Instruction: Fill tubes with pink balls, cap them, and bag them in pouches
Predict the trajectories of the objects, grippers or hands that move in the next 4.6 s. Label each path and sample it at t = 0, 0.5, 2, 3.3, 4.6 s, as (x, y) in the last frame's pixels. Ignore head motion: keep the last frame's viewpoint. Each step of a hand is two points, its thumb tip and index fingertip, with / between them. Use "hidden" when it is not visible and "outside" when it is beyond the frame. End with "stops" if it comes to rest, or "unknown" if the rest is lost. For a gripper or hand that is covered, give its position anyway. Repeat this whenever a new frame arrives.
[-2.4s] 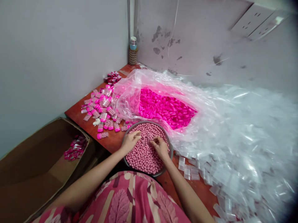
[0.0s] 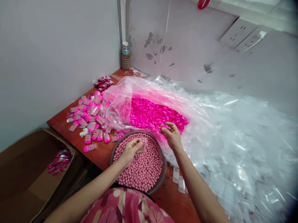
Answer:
clear plastic tube: (142, 147) (146, 156) (144, 163) (142, 161) (106, 118)
pink tube cap: (163, 127) (161, 148) (158, 159) (149, 160) hidden
left hand: (142, 143)/(145, 141) (147, 154)/(149, 149) (145, 163)/(150, 160) (144, 161)/(148, 155) (112, 121)/(112, 114)
right hand: (163, 127)/(165, 123) (165, 151)/(166, 144) (157, 165)/(155, 155) (158, 165)/(156, 159) (139, 155)/(141, 151)

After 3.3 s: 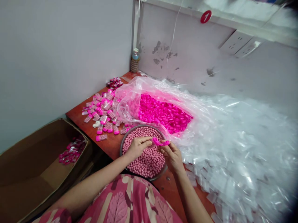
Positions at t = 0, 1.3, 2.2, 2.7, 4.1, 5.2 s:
clear plastic tube: (150, 142) (120, 108) hidden hidden hidden hidden
clear plastic tube: hidden (145, 144) (149, 144) (149, 140) (153, 138) (146, 146)
pink tube cap: hidden hidden hidden hidden (163, 132) (150, 145)
left hand: (152, 142)/(155, 139) (125, 111)/(125, 106) (147, 145)/(150, 142) (147, 142)/(149, 139) (156, 139)/(157, 136) (151, 150)/(151, 153)
right hand: (164, 146)/(162, 143) (146, 143)/(148, 141) (151, 147)/(150, 141) (154, 143)/(152, 134) (166, 134)/(162, 130) (155, 152)/(148, 143)

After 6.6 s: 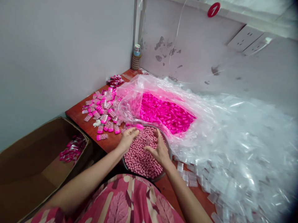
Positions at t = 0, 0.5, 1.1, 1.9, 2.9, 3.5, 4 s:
clear plastic tube: (135, 130) (115, 102) hidden hidden hidden hidden hidden
clear plastic tube: hidden (149, 142) (152, 144) (152, 143) (145, 131) (153, 138) (152, 143)
pink tube cap: (139, 127) (118, 99) hidden hidden hidden hidden hidden
pink tube cap: hidden hidden hidden hidden (171, 112) (157, 135) (157, 141)
left hand: (139, 130)/(140, 129) (120, 106)/(119, 99) (151, 145)/(154, 145) (151, 143)/(154, 144) (147, 129)/(149, 129) (155, 135)/(155, 135) (152, 144)/(155, 139)
right hand: (148, 145)/(156, 130) (149, 141)/(151, 138) (153, 147)/(153, 140) (153, 147)/(153, 147) (172, 108)/(171, 108) (161, 141)/(158, 135) (160, 145)/(158, 137)

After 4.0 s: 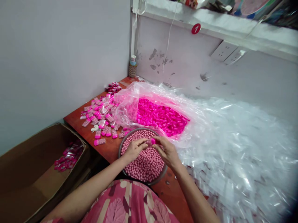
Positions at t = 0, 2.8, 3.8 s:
left hand: (148, 145)/(151, 141) (116, 169)/(118, 167) (130, 145)/(131, 138)

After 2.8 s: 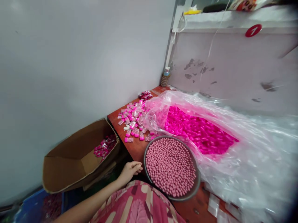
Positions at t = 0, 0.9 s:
round bowl of pink balls: (171, 167) (168, 161)
left hand: (142, 165)/(143, 165) (156, 149)/(157, 142)

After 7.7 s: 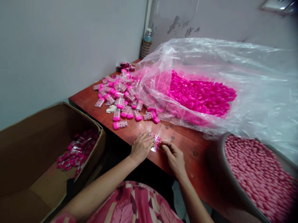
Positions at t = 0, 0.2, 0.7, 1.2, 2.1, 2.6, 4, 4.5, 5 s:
pink foil pouch: (156, 142) (157, 142) (154, 138) (142, 143) (126, 149) (117, 154) (113, 145) (113, 141) (117, 140)
filled tube with pink cap: (120, 125) (120, 125) (120, 125) (120, 125) (120, 125) (120, 125) (133, 139) (128, 151) (129, 150)
left hand: (156, 144)/(157, 139) (156, 144)/(156, 137) (153, 142)/(151, 132) (143, 140)/(144, 143) (111, 171)/(110, 162) (117, 148)/(121, 149) (111, 141)/(116, 142) (112, 138)/(113, 140) (116, 140)/(118, 140)
right hand: (165, 145)/(162, 143) (165, 146)/(163, 143) (159, 137)/(160, 132) (151, 118)/(153, 116) (128, 142)/(129, 143) (117, 142)/(119, 148) (124, 143)/(128, 142) (123, 155)/(125, 156) (125, 153)/(125, 156)

